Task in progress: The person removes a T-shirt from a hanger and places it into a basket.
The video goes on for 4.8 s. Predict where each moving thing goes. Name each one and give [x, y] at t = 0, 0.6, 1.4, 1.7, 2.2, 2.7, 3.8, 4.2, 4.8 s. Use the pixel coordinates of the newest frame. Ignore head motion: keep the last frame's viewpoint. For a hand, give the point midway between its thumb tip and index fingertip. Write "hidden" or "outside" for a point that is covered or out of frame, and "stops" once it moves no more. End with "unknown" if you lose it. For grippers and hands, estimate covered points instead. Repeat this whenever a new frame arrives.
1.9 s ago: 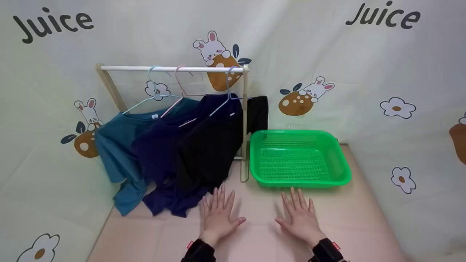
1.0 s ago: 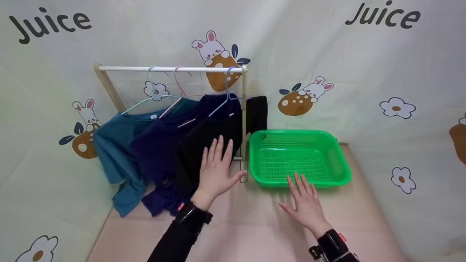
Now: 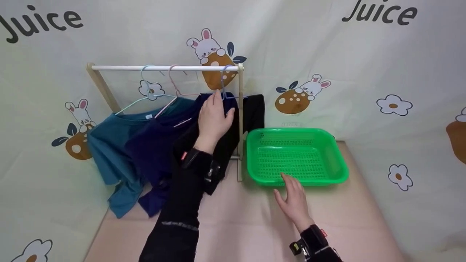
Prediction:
black T-shirt: [224, 149] [224, 140] [210, 149] [212, 154] [206, 166] [203, 172] [226, 186] [230, 185] [234, 188]
blue hanger: [224, 98] [222, 98] [194, 109] [192, 126] [186, 149] [187, 154] [212, 161] [212, 161] [216, 161]
left hand: [223, 101] [222, 96] [191, 110] [189, 126] [181, 150] [182, 153] [212, 157] [211, 159] [208, 158]
right hand: [275, 183] [273, 181] [269, 183] [269, 185] [270, 186] [271, 169] [275, 168] [291, 169] [301, 179]

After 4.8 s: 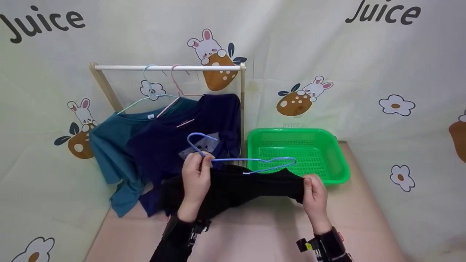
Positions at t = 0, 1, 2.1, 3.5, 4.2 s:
black T-shirt: [233, 189] [235, 196] [231, 204] [226, 206] [225, 207]
blue hanger: [215, 162] [218, 159] [216, 144] [188, 132] [200, 107]
left hand: [207, 158] [211, 151] [202, 138] [174, 127] [201, 94]
right hand: [301, 180] [266, 197] [251, 224] [264, 220] [265, 219]

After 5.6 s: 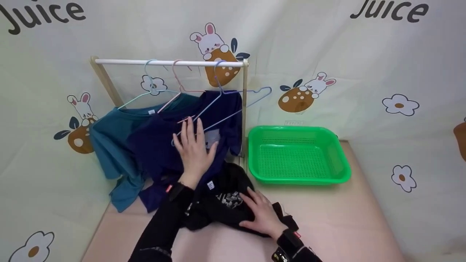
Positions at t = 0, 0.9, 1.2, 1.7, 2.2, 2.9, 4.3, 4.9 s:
black T-shirt: [226, 204] [226, 204] [222, 203] [222, 197] [245, 178] [299, 137] [309, 154] [311, 154]
left hand: [205, 133] [195, 175] [195, 181] [194, 184] unknown
right hand: [238, 210] [226, 210] [229, 210] [240, 192] [259, 154] [325, 116] [318, 157] [312, 170]

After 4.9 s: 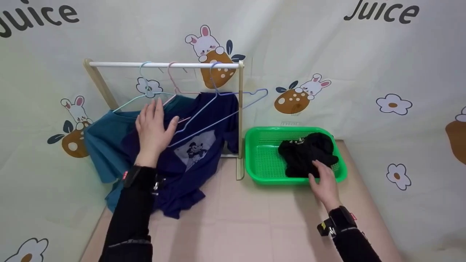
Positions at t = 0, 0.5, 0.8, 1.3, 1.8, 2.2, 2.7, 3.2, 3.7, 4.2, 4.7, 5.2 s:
navy T-shirt: [182, 149] [182, 149] [182, 149] [186, 146] [182, 147] [181, 157] [180, 169] [182, 176] [188, 179] [198, 183] [203, 184] [204, 184]
pink hanger: [176, 95] [176, 95] [176, 95] [176, 90] [164, 94] [162, 117] [161, 143] [167, 161] [180, 168] [193, 172] [201, 176] [197, 171]
left hand: [165, 111] [174, 99] [178, 95] [177, 92] [166, 95] [160, 120] [156, 145] [165, 164] [182, 168] [196, 173] [201, 176] [190, 173]
right hand: [309, 170] [304, 180] [301, 182] [297, 181] [293, 182] [292, 183] [284, 181] [270, 178] [245, 178] [238, 179] [245, 184] [270, 181]

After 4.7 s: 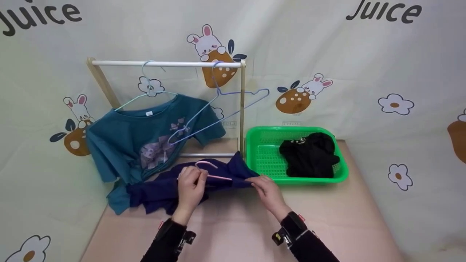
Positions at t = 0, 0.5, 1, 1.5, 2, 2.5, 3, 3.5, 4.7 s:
navy T-shirt: [204, 183] [205, 183] [207, 188] [215, 191] [219, 194] [213, 192] [211, 192] [211, 191] [205, 197]
pink hanger: [202, 175] [198, 170] [202, 172] [215, 176] [226, 179] [240, 176] [263, 173] [283, 159] [248, 167]
left hand: [202, 175] [191, 172] [199, 170] [214, 173] [222, 170] [210, 174] [205, 173] [204, 175] [195, 173]
right hand: [246, 183] [271, 180] [276, 184] [268, 183] [271, 186] [281, 186] [305, 184] [320, 182] [295, 174]

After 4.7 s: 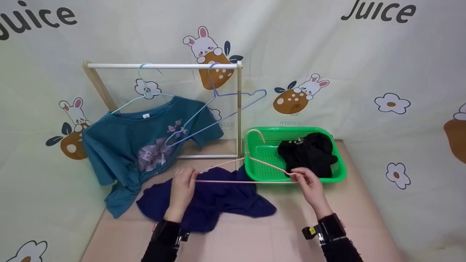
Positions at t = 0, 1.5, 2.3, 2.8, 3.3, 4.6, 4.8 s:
navy T-shirt: [204, 200] [204, 200] [204, 200] [204, 200] [204, 200] [205, 193] [211, 182]
pink hanger: [246, 168] [144, 120] [182, 99] [193, 107] stops
left hand: [193, 175] [109, 166] [136, 129] [145, 132] [145, 142] unknown
right hand: [293, 175] [291, 177] [270, 181] [250, 195] [240, 207] [242, 176] [245, 158]

